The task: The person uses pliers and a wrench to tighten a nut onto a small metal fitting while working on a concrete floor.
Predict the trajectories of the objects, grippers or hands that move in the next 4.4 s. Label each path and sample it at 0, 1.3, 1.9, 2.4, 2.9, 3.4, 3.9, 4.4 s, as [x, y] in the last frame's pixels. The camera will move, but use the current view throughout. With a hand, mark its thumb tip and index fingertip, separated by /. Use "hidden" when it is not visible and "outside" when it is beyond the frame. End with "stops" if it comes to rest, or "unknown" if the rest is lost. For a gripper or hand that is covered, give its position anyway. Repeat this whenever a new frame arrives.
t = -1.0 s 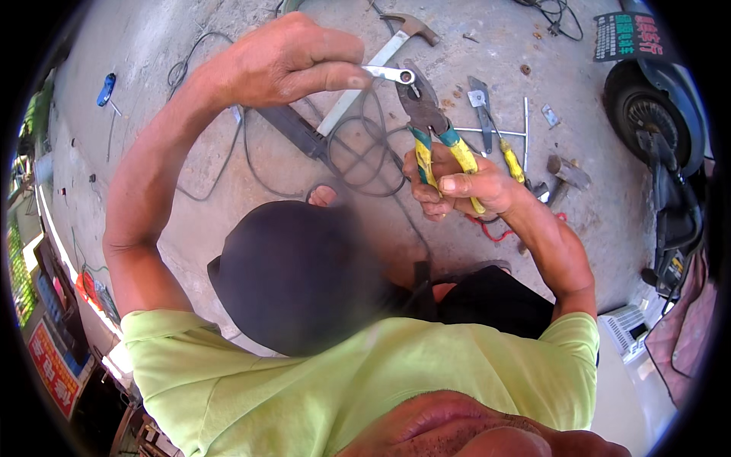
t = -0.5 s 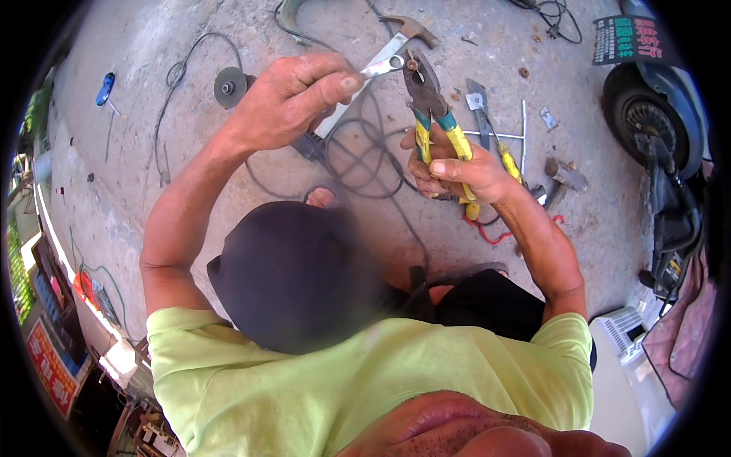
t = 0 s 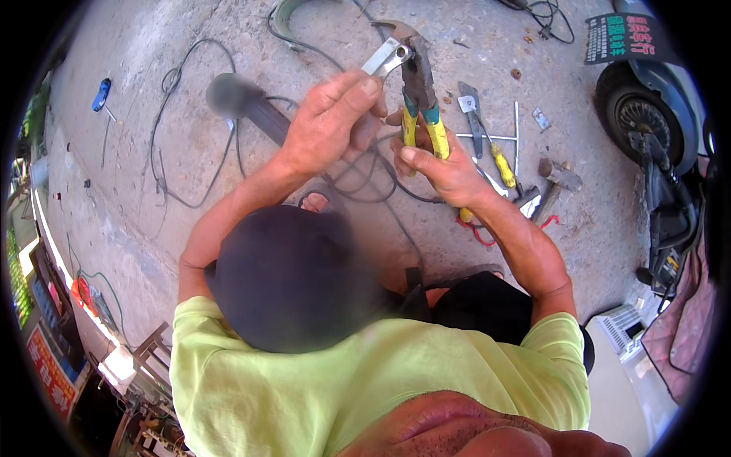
yellow and green handled pliers: [421, 110] [415, 144] [419, 119] [422, 120] [418, 141] [421, 88] [438, 75] [418, 119]
silver offset ring wrench: [377, 75] [319, 100] [371, 87] [370, 88] [344, 86] [383, 84] [402, 76] [373, 67]
small rusty bolt fitting: [403, 53] [374, 106] [397, 65] [395, 68] [381, 85] stops
left hand: [368, 79]/[377, 109] [319, 105]/[300, 98] [362, 91]/[367, 122] [371, 97]/[368, 120] [341, 99]/[322, 98] [372, 66]/[402, 103] [416, 110]/[411, 87] [384, 59]/[379, 64]
right hand: [402, 150]/[390, 121] [422, 193]/[398, 168] [403, 163]/[391, 133] [411, 163]/[397, 138] [421, 199]/[392, 173] [411, 116]/[413, 90] [428, 101]/[442, 74] [416, 141]/[421, 116]

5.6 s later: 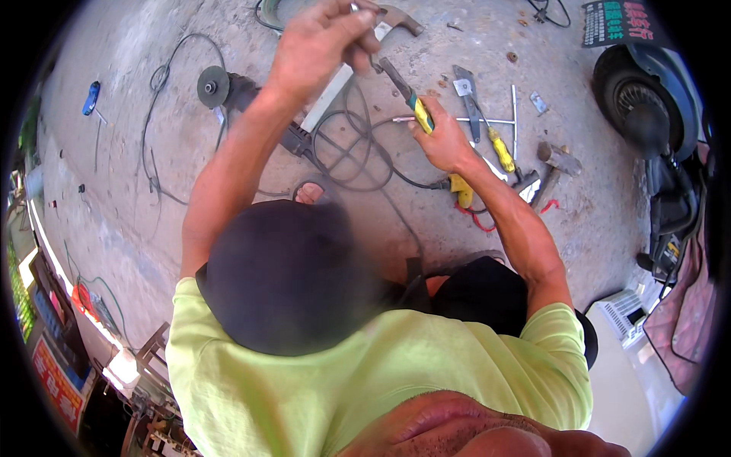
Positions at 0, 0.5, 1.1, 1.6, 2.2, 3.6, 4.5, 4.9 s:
yellow and green handled pliers: [415, 102] [418, 87] [420, 87] [411, 92] [408, 92] [404, 97] [516, 65] [545, 81]
silver offset ring wrench: [362, 32] [372, 72] [343, 47] [353, 40] [351, 38] [324, 43] [365, 76] [386, 86]
small rusty bolt fitting: [378, 67] [397, 40] [395, 38] [378, 41] [373, 43] [350, 45] hidden hidden
left hand: [370, 22]/[374, 21] [357, 73]/[368, 85] [372, 56]/[368, 47] [375, 53]/[367, 46] [371, 53]/[363, 47] [335, 51]/[350, 46] [388, 87]/[388, 86] [406, 100]/[397, 102]
right hand: [410, 124]/[417, 99] [405, 119]/[397, 98] [405, 121]/[401, 96] [398, 125]/[404, 92] [397, 125]/[404, 90] [392, 134]/[398, 100] [492, 93]/[490, 71] [527, 94]/[526, 76]

